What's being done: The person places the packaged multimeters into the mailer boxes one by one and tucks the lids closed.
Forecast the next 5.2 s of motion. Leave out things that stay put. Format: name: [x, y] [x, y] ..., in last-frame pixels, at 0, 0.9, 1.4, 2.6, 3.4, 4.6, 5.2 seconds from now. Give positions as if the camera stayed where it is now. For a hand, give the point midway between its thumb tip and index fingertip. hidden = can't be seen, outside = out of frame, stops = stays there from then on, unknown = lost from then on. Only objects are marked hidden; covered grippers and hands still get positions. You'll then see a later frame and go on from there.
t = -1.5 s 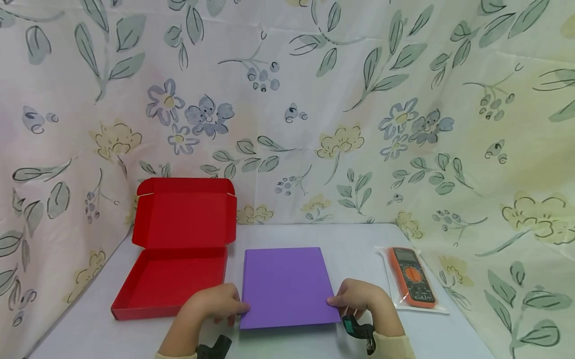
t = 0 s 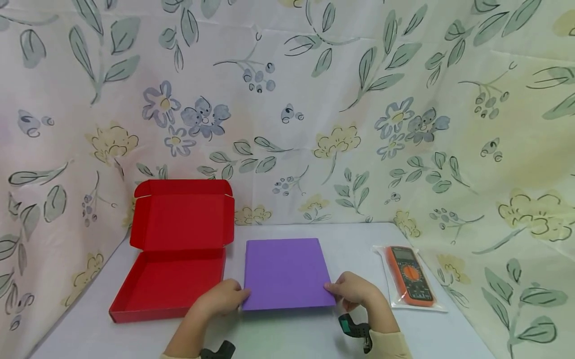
left hand: [245, 300] [245, 292] [244, 297] [248, 288] stops
right hand: [330, 296] [326, 288] [327, 297] [324, 283] stops

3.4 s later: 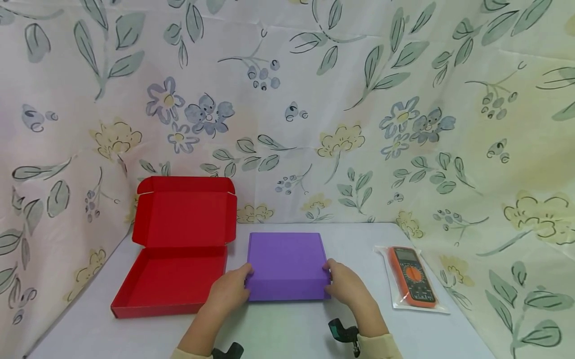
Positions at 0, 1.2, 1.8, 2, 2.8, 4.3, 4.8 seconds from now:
purple mailer box: [287, 265] [287, 265] [286, 264] [287, 263] [288, 262] [300, 255] [308, 251]
left hand: [250, 286] [250, 286] [251, 286] [250, 286] [252, 283] [270, 276] [280, 277]
right hand: [325, 281] [323, 283] [323, 283] [323, 283] [323, 279] [332, 271] [338, 272]

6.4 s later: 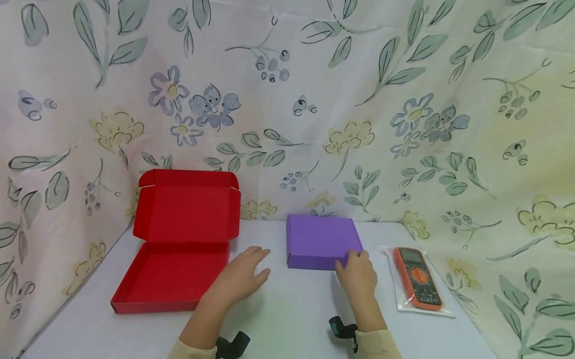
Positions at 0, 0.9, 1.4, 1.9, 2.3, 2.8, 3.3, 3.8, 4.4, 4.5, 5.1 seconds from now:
red mailer box: [182, 245] [182, 245] [182, 245] [182, 245] [182, 245] [183, 245] [188, 244] [195, 242] [206, 243] [208, 243] [221, 244]
left hand: [268, 266] [223, 251] [201, 249] [158, 249] [152, 254] [151, 257] [149, 268] [147, 263] [157, 266] unknown
right hand: [344, 262] [336, 260] [330, 263] [326, 265] stops

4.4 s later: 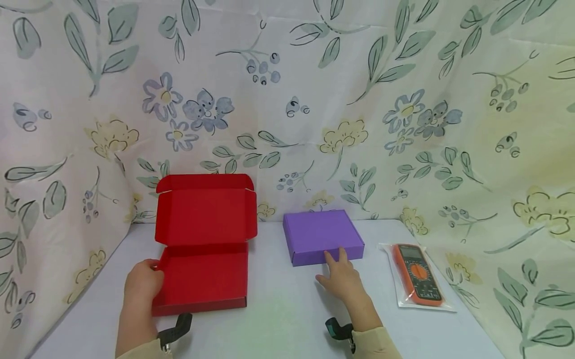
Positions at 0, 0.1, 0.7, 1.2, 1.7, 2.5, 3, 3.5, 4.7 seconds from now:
red mailer box: [204, 246] [206, 246] [219, 247] [228, 249] [237, 251] [243, 252] [247, 253] stops
right hand: [322, 267] [322, 267] [323, 268] [323, 268] [323, 272] [318, 268] [319, 270] [324, 270] [356, 264]

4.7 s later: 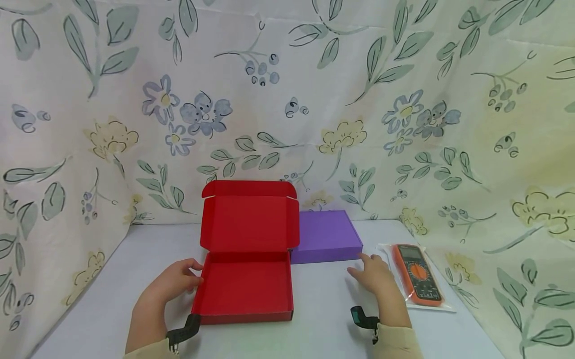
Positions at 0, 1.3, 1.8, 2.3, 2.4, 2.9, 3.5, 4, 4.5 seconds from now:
right hand: [355, 264] [388, 262] [404, 268] [409, 273] [411, 274] [416, 275] [417, 278] [411, 282] [409, 279]

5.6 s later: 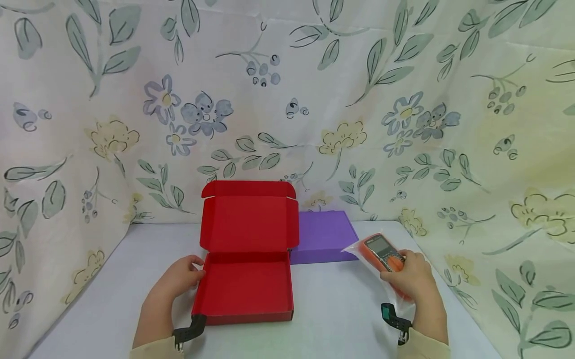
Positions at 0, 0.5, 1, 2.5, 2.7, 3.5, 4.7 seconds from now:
bagged orange multimeter: [392, 265] [384, 266] [375, 263] [362, 262] [359, 262] [351, 263] [334, 266]
right hand: [393, 264] [383, 267] [375, 266] [362, 266] [360, 266] [351, 267] [334, 271]

